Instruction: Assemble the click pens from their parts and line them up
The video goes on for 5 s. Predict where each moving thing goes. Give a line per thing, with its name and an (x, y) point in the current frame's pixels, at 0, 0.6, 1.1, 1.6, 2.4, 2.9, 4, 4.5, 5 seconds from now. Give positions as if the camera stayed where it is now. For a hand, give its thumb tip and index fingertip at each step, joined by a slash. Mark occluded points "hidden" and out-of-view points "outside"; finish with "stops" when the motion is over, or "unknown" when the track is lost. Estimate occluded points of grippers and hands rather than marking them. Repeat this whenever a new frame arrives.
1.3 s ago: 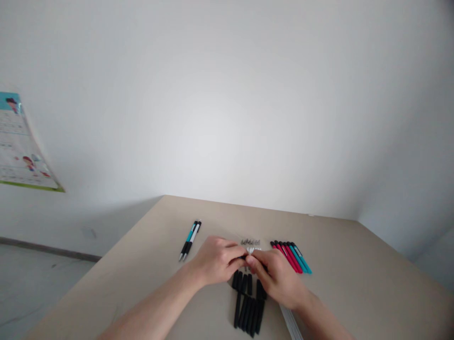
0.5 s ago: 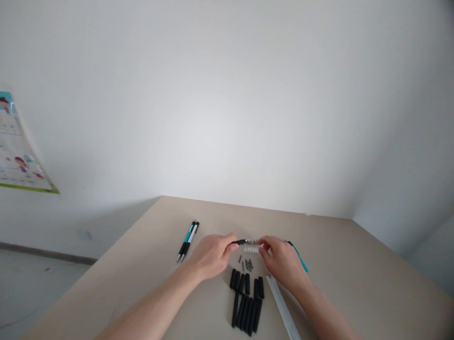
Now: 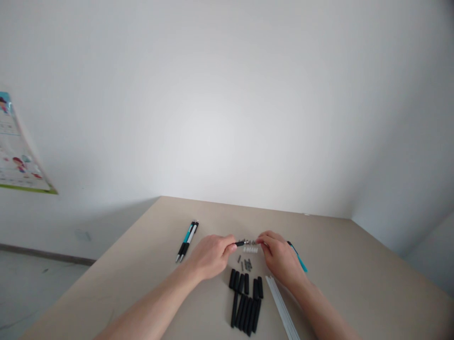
teal click pen with black grip: (238, 244) (237, 243) (239, 246) (241, 249) (239, 250) (236, 252) (240, 247) (229, 236) (232, 254)
left hand: (235, 244)/(232, 253) (234, 245)/(232, 253) (236, 247)/(234, 254) (238, 249)/(235, 256) (239, 251)/(235, 258) (238, 255)/(239, 253) (239, 245)/(238, 245) (223, 221)/(216, 211) (233, 227)/(226, 222)
right hand: (264, 244)/(255, 245) (263, 245)/(252, 246) (252, 244)/(248, 245) (249, 248)/(243, 248) (250, 243)/(255, 261) (249, 243)/(257, 263) (249, 242)/(255, 262) (242, 250)/(248, 266) (237, 258)/(247, 277)

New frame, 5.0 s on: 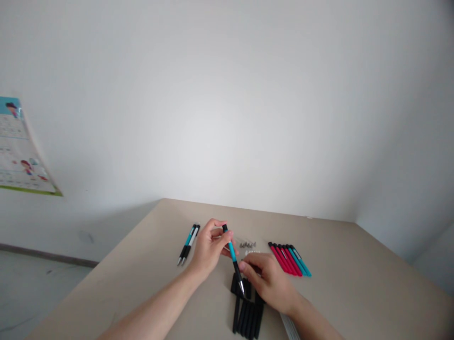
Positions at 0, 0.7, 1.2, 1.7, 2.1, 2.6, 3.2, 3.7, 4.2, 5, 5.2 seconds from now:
teal click pen with black grip: (233, 258) (237, 255) (209, 222) (188, 224) (189, 226) (190, 229) (186, 235) (182, 242) stops
teal pen barrel: (302, 261) (302, 261) (302, 261) (302, 261) (302, 261) (302, 261) hidden hidden (297, 251) (243, 256) (241, 249)
left hand: (234, 231)/(227, 225) (240, 240)/(231, 218) (208, 225)/(208, 226) (187, 226)/(185, 229) (185, 229)/(185, 232) (186, 234)/(186, 233) (211, 229)/(217, 227) (230, 251)/(238, 257) (231, 252)/(240, 258) (240, 255)/(244, 260) (233, 248)/(239, 252)
right hand: (239, 262)/(248, 281) (237, 268)/(251, 287) (241, 261)/(255, 281) (242, 261)/(252, 281) (242, 261)/(251, 281) (261, 241)/(265, 258) (303, 253)/(299, 254) (305, 254)/(302, 255) (298, 249)/(301, 256) (248, 257)/(244, 258) (255, 250)/(251, 252)

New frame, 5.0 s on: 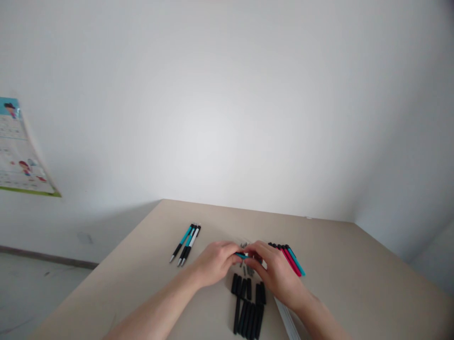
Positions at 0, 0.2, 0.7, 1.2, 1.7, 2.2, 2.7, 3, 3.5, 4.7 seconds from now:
teal pen barrel: (242, 256) (241, 249) (239, 245) (238, 251) (237, 253) (237, 254) (238, 253) (239, 252) (239, 253) (237, 248)
left hand: (240, 256)/(243, 260) (232, 248)/(238, 252) (231, 245)/(232, 250) (231, 250)/(236, 253) (230, 254)/(236, 254) (229, 254)/(236, 255) (231, 254)/(236, 255) (233, 254)/(237, 255) (234, 255)/(239, 257) (232, 252)/(243, 248)
right hand: (247, 257)/(243, 258) (255, 250)/(251, 252) (266, 251)/(258, 249) (262, 262)/(259, 264) (258, 266)/(252, 267) (261, 254)/(258, 254) (247, 253)/(247, 258) (249, 251)/(251, 256) (249, 251)/(248, 255) (273, 271)/(273, 276)

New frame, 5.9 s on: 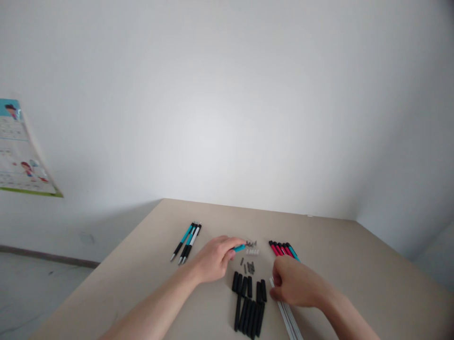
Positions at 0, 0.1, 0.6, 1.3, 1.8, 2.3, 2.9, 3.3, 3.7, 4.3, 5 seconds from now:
white ink refill: hidden hidden (282, 301) (266, 265) (263, 262) (253, 252) (246, 257) (242, 250) (243, 250) stops
left hand: (232, 252)/(247, 245) (233, 252)/(247, 245) (235, 251)/(249, 244) (244, 259)/(249, 256) (245, 261)/(248, 263) (242, 255)/(244, 256) (243, 258)/(247, 261) (236, 250)/(236, 256) (236, 250)/(236, 256) (237, 252)/(237, 258) (239, 254)/(242, 260)
right hand: (280, 291)/(282, 297) (280, 290)/(282, 295) (282, 289)/(282, 295) (255, 260)/(256, 269) (254, 258)/(255, 265) (260, 251)/(260, 261) (251, 257)/(251, 265) (258, 269)/(253, 264) (261, 253)/(256, 252) (261, 254)/(252, 253) (257, 257)/(250, 248)

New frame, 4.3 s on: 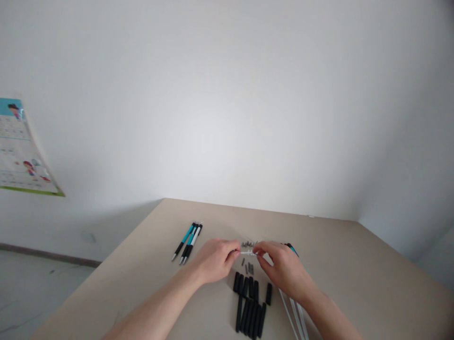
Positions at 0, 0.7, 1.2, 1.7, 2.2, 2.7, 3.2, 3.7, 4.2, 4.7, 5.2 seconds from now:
black lower pen barrel: (262, 320) (262, 320) (262, 320) (261, 325) (257, 284) (256, 250) (261, 245) (264, 250) (246, 258) stops
left hand: (238, 252)/(238, 258) (240, 255)/(243, 261) (239, 253)/(241, 260) (239, 253)/(240, 260) (239, 251)/(240, 258) (242, 255)/(242, 264) (239, 248)/(241, 256) (238, 249)/(240, 256) (245, 263)/(247, 259) (244, 260)/(246, 260) (242, 258)/(247, 262)
right hand: (262, 255)/(253, 254) (259, 258)/(251, 248) (280, 293)/(264, 293) (269, 314)/(259, 311) (271, 286)/(268, 288) (261, 252)/(259, 251) (261, 247)/(251, 241) (261, 249)/(256, 251) (249, 259)/(245, 261) (254, 253)/(254, 266) (252, 255)/(256, 267)

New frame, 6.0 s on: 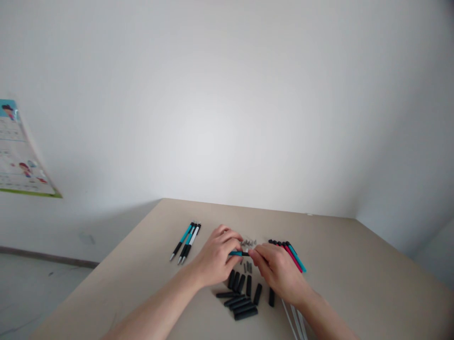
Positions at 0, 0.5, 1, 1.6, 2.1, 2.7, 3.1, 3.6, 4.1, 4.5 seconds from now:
black lower pen barrel: (245, 254) (243, 256) (243, 255) (241, 245) (241, 248) (243, 251) (244, 252) hidden hidden hidden
black rubber grip: (258, 294) (258, 294) (258, 294) (258, 294) (258, 257) (258, 252) (254, 253) (247, 254) (244, 254) (243, 254)
right hand: (251, 251)/(258, 268) (248, 252)/(256, 269) (248, 254)/(257, 270) (271, 288)/(258, 282) (263, 261)/(261, 262) (262, 254)/(260, 254) (257, 255)/(255, 256) (258, 253)/(253, 256) (253, 255)/(249, 257) (252, 256)/(247, 257)

